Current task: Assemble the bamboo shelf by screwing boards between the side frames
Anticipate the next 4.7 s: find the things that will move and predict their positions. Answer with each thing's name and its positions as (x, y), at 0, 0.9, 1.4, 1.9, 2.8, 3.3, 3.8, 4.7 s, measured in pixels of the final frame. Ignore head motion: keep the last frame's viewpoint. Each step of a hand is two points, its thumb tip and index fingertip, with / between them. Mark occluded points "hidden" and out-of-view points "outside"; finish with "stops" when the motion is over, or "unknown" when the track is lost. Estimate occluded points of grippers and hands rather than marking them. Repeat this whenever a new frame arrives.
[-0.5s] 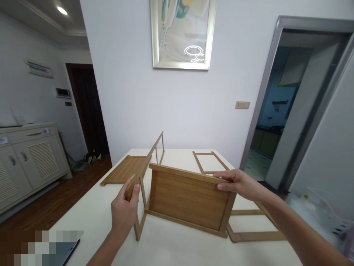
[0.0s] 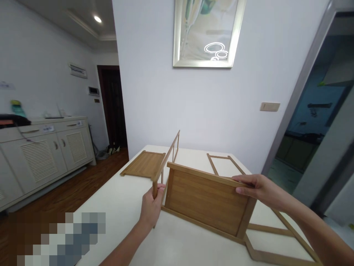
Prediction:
bamboo ladder-like side frame: (167, 168) (171, 168) (170, 169) (171, 173) (171, 173) (171, 173) (171, 174) (180, 182)
bamboo shelf board: (208, 201) (220, 193) (265, 219) (256, 225) (252, 227) stops
bamboo ladder-like side frame: (246, 194) (246, 194) (246, 194) (246, 194) (250, 188) (253, 190) stops
left hand: (164, 185)/(165, 185) (168, 189)/(169, 191) (167, 189)/(168, 190) (167, 190)/(167, 192) (167, 190)/(167, 193) (167, 190)/(166, 192) (166, 190)/(167, 194) (186, 212)/(188, 220)
right hand: (234, 188)/(227, 182) (246, 176)/(239, 168) (285, 199)/(272, 193) (273, 210)/(262, 204) (287, 217)/(288, 219) (295, 221)/(294, 224) (292, 210)/(294, 212) (180, 230)/(171, 226)

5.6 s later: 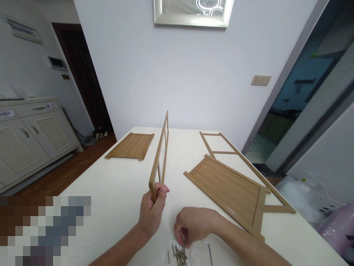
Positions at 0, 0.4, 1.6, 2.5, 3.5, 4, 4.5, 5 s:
small metal screw: (183, 245) (189, 243) (159, 160) (156, 158) hidden (166, 216) (166, 216) hidden
left hand: (164, 186)/(166, 194) (164, 186)/(167, 194) (166, 187)/(168, 193) (166, 187)/(167, 193) (166, 187)/(167, 194) (165, 185)/(167, 185) (167, 192)/(167, 189) (163, 195)/(163, 196)
right hand: (188, 244)/(183, 247) (192, 247)/(190, 243) (162, 158)/(163, 157) (163, 159)/(164, 155) (183, 218)/(177, 217) (168, 194)/(161, 195) unknown

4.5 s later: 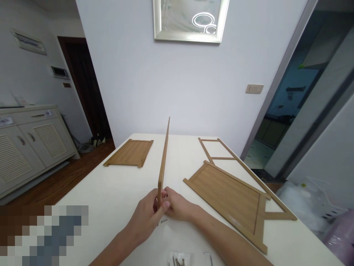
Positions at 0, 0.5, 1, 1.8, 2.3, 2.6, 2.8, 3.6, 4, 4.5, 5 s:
small metal screw: (164, 221) hidden hidden hidden hidden hidden hidden (158, 163) (158, 162) (161, 162) (157, 162)
left hand: (167, 199)/(167, 196) (163, 203)/(163, 205) (160, 203)/(161, 202) (171, 224)/(181, 215) (171, 227)/(177, 228) unknown

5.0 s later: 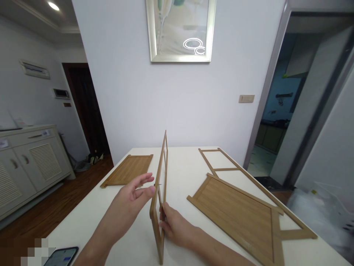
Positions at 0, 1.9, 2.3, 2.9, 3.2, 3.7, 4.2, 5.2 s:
bamboo shelf board: (238, 216) (238, 216) (238, 216) (235, 217) (233, 220) (229, 196) (257, 190) (221, 192)
left hand: (154, 183)/(152, 174) (164, 213)/(155, 181) (164, 208)/(155, 179) (160, 203)/(153, 179) stops

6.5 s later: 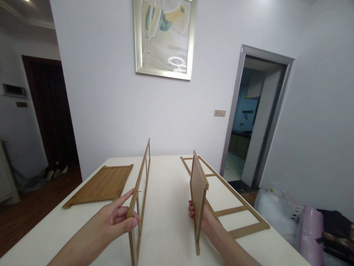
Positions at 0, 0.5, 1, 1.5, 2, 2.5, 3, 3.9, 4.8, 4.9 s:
bamboo ladder-like side frame: (141, 194) (140, 194) (139, 194) (142, 194) (135, 194) (136, 193) (136, 194) (133, 195) hidden hidden
bamboo shelf board: (199, 197) (178, 193) (183, 188) (185, 191) (180, 196) (179, 197) (180, 196) (174, 200) (163, 207) (163, 207)
small metal screw: (138, 191) (137, 191) (136, 190) (145, 189) (138, 183) (138, 184) (139, 186) hidden hidden hidden
left hand: (138, 212)/(133, 189) (138, 211)/(131, 188) (137, 204)/(132, 186) (152, 202)/(140, 186) (143, 194)/(135, 181) (144, 196)/(135, 181) (145, 195)/(137, 182) (126, 195)/(122, 191) unknown
right hand: (191, 200)/(193, 200) (191, 196)/(192, 191) (194, 198)/(194, 193) (190, 204)/(191, 196) (185, 203)/(185, 196) (184, 204)/(184, 196) (185, 208)/(185, 198) (182, 221)/(179, 207) (173, 227)/(173, 213) (174, 225)/(173, 213)

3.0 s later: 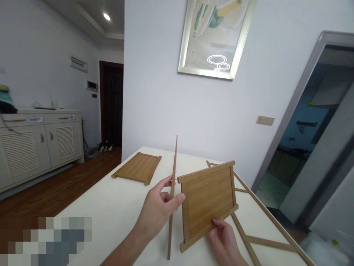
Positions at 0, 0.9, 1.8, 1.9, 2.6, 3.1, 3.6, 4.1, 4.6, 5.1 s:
bamboo shelf board: (207, 202) (201, 204) (189, 208) (190, 207) (189, 207) (189, 208) (197, 214) (221, 237) (216, 230) (214, 226)
left hand: (182, 191)/(173, 175) (164, 185)/(159, 180) unknown
right hand: (212, 218)/(212, 207) (208, 230)/(206, 214) (199, 232)/(199, 217) (199, 230)/(198, 218) (199, 224)/(196, 226) (198, 224)/(197, 234) (201, 232)/(206, 244) (205, 208)/(204, 193) (203, 198)/(199, 195) (204, 198)/(200, 194)

